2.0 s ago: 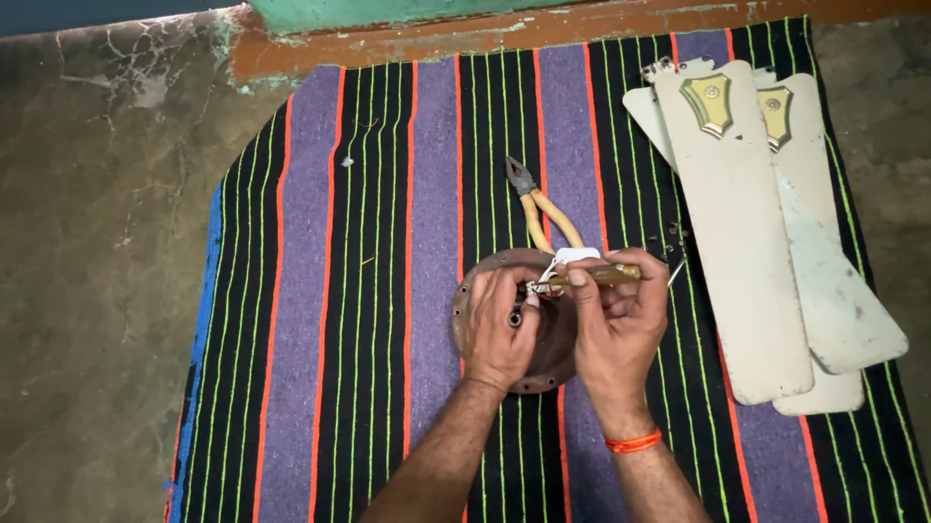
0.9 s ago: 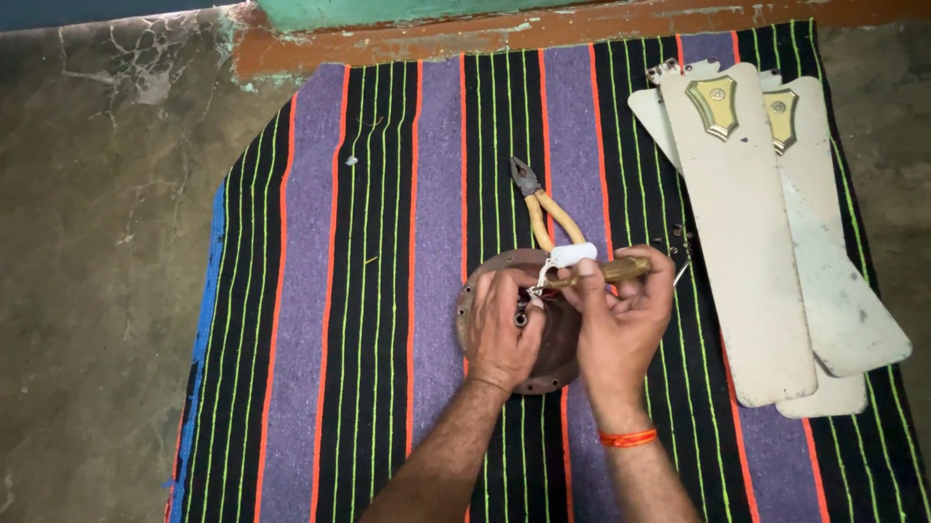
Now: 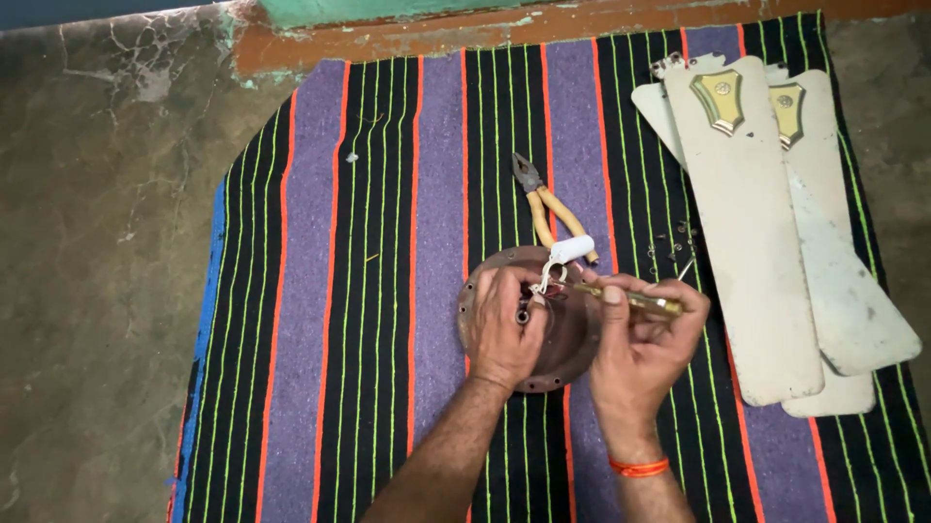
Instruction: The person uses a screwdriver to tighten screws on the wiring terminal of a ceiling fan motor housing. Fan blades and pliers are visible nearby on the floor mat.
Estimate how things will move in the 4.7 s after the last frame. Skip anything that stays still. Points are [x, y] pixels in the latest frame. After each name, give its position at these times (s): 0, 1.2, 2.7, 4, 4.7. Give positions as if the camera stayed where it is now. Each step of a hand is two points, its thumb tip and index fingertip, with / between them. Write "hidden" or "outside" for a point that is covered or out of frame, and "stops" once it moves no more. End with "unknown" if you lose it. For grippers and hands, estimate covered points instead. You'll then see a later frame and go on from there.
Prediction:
yellow-handled screwdriver: [628, 298] [586, 310] [609, 273] [600, 284] [638, 295]
right hand: [610, 284]/[643, 281] [558, 300]/[585, 292] [586, 265]/[607, 257] [569, 275]/[588, 265] [603, 283]/[606, 270]

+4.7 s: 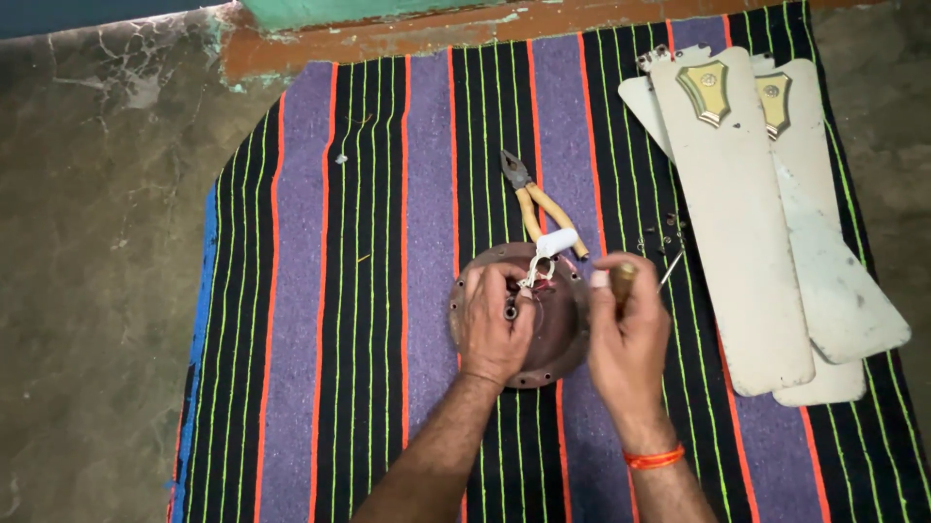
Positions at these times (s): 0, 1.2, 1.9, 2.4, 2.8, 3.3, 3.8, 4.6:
yellow-handled screwdriver: [621, 288] [587, 287] [584, 288] [563, 293] [594, 294] [577, 314] [587, 319] [571, 329]
white cylindrical capacitor: [557, 241] [559, 251] [558, 249] [556, 247] [564, 252] [574, 261] [572, 257] [579, 272]
small white wiring terminal block: [527, 285] [537, 278] [538, 283] [533, 284] [567, 291] [566, 294] [561, 290] [550, 300]
left hand: [523, 294]/[517, 277] [535, 294]/[529, 261] [540, 297]/[528, 267] [531, 304]/[534, 273] [537, 317]/[525, 267] [534, 305]/[531, 280] [535, 302]/[524, 273] [529, 306]/[515, 271]
right hand: [587, 277]/[590, 264] [560, 279]/[551, 270] [556, 280]/[550, 263] [534, 297]/[539, 269] [564, 296]/[567, 278] [565, 321]/[577, 292] [558, 306]/[570, 287] [560, 315]/[565, 292]

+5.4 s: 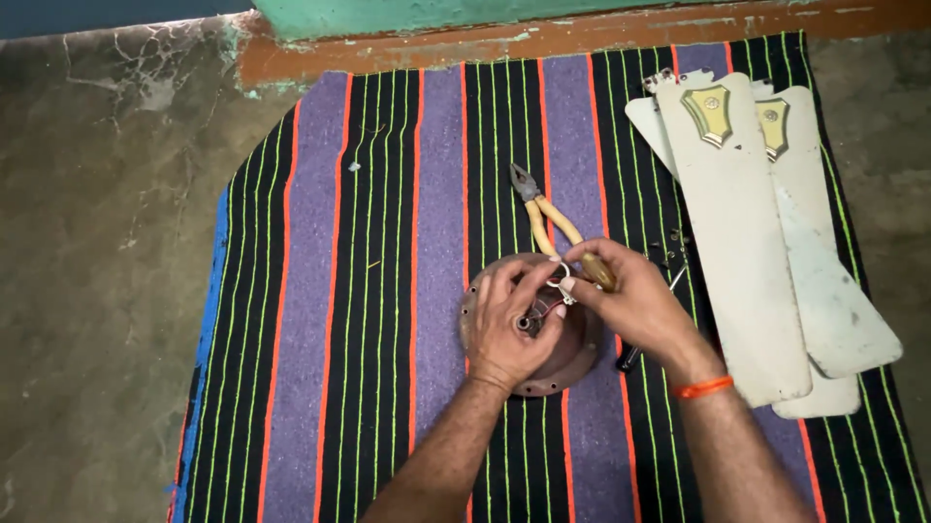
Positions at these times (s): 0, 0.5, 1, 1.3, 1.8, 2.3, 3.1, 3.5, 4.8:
yellow-handled screwdriver: [596, 270] [614, 277] [610, 275] [611, 279] [613, 279] [644, 271] [639, 273] [636, 271] [618, 261]
small white wiring terminal block: [567, 293] [561, 289] [560, 286] [558, 287] [556, 285] stops
left hand: [558, 315]/[552, 266] [561, 301]/[551, 270] [558, 300]/[559, 270] [561, 301]/[552, 272] [559, 297]/[550, 270] stops
right hand: [566, 286]/[565, 262] [576, 291]/[566, 260] [571, 284]/[566, 258] [571, 284]/[569, 261] [580, 280]/[588, 243] [641, 268]/[681, 248] [628, 269]/[677, 253] [622, 266]/[672, 248] [615, 269]/[649, 221]

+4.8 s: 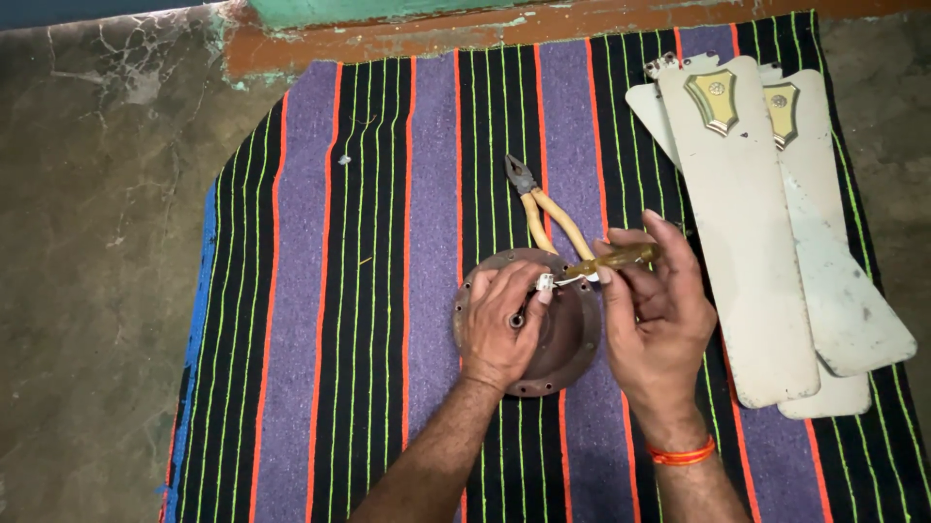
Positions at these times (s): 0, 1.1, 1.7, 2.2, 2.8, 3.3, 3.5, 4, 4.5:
right hand: [608, 269]/[643, 217] [608, 267]/[648, 215] [600, 270]/[642, 217] [600, 266]/[624, 217] [613, 262]/[649, 212] [602, 264]/[626, 221] [613, 255]/[637, 214] [615, 263]/[646, 213] [603, 261]/[628, 217]

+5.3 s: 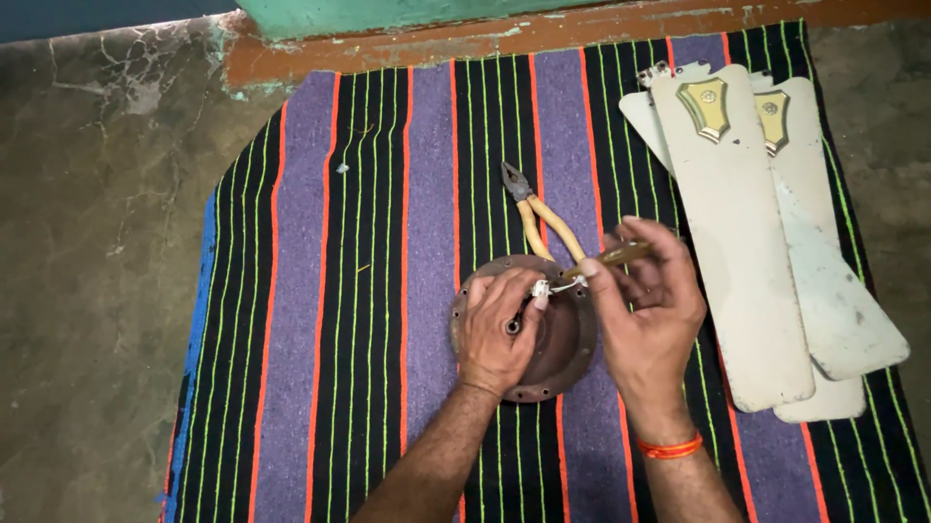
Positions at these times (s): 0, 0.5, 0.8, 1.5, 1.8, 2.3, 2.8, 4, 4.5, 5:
yellow-handled screwdriver: [605, 260] [622, 264] [621, 268] [620, 269] [609, 271] [603, 268] [612, 275] [614, 270] [614, 267] [620, 271]
right hand: [595, 265]/[630, 223] [610, 265]/[659, 227] [610, 267]/[660, 234] [608, 269]/[655, 236] [601, 279]/[638, 243] [596, 279]/[626, 234] [590, 268]/[632, 227] [591, 281]/[605, 245] [583, 265]/[633, 225] [604, 265]/[644, 220]

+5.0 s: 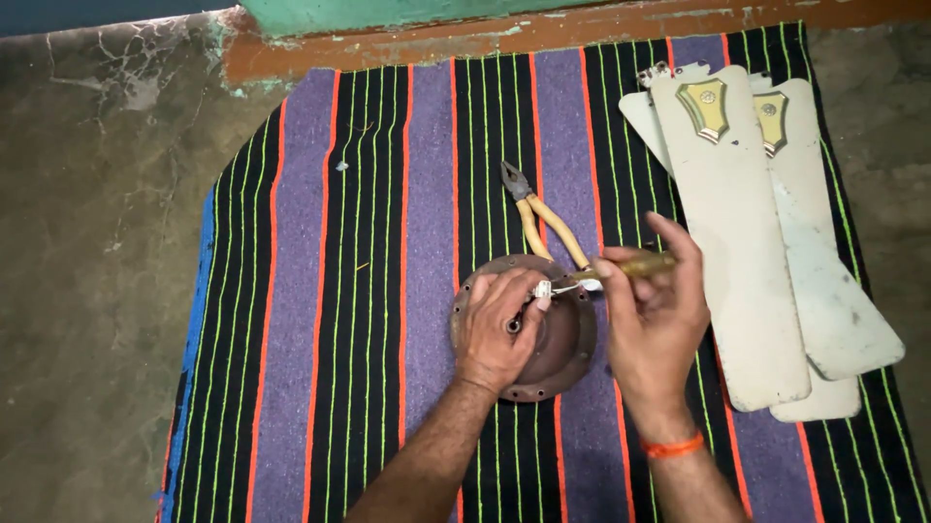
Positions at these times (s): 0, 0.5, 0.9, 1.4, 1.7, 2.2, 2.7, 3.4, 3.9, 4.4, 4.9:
yellow-handled screwdriver: [623, 269] [625, 285] [620, 282] [607, 278] [609, 280] [636, 285] [628, 283] [609, 286] [616, 281] [648, 276] [634, 274]
right hand: [607, 263]/[646, 218] [609, 283]/[659, 235] [608, 278]/[647, 232] [592, 283]/[611, 247] [589, 280]/[617, 259] [612, 274]/[664, 254] [601, 276]/[648, 256] [592, 284]/[627, 252] [585, 273]/[629, 242] [634, 268]/[688, 246] [615, 267]/[669, 239]

